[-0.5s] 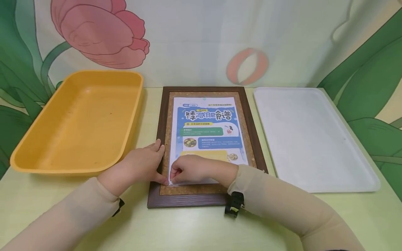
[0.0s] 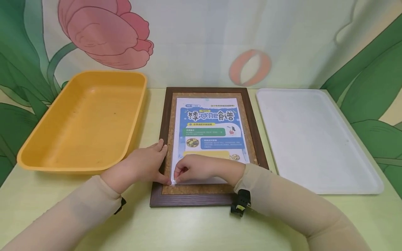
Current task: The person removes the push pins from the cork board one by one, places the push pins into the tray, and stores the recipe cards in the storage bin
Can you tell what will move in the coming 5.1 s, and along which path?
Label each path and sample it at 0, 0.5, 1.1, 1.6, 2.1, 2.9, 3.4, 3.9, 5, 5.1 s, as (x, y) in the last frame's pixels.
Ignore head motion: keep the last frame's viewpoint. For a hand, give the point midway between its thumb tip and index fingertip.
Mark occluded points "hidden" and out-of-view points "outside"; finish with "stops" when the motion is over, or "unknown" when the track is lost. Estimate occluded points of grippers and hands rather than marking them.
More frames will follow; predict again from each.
white push pin: (173, 183) (185, 176) (207, 164) (223, 158) (236, 152) (252, 141) (262, 137) (267, 136) (280, 131) (281, 131)
right hand: (179, 178) (188, 172) (208, 161) (223, 155) (233, 150) (249, 140) (258, 138) (263, 136) (274, 130) (275, 130)

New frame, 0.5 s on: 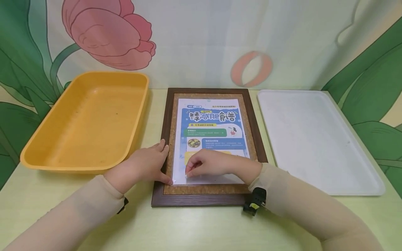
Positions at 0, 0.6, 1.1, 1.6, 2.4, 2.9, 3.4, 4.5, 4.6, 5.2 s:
white push pin: (186, 176) (209, 164) (225, 158) (237, 153) (253, 142) (263, 138) (268, 137) (281, 132) (282, 131) (284, 130)
right hand: (189, 172) (209, 162) (224, 156) (235, 151) (250, 141) (259, 138) (264, 136) (275, 131) stops

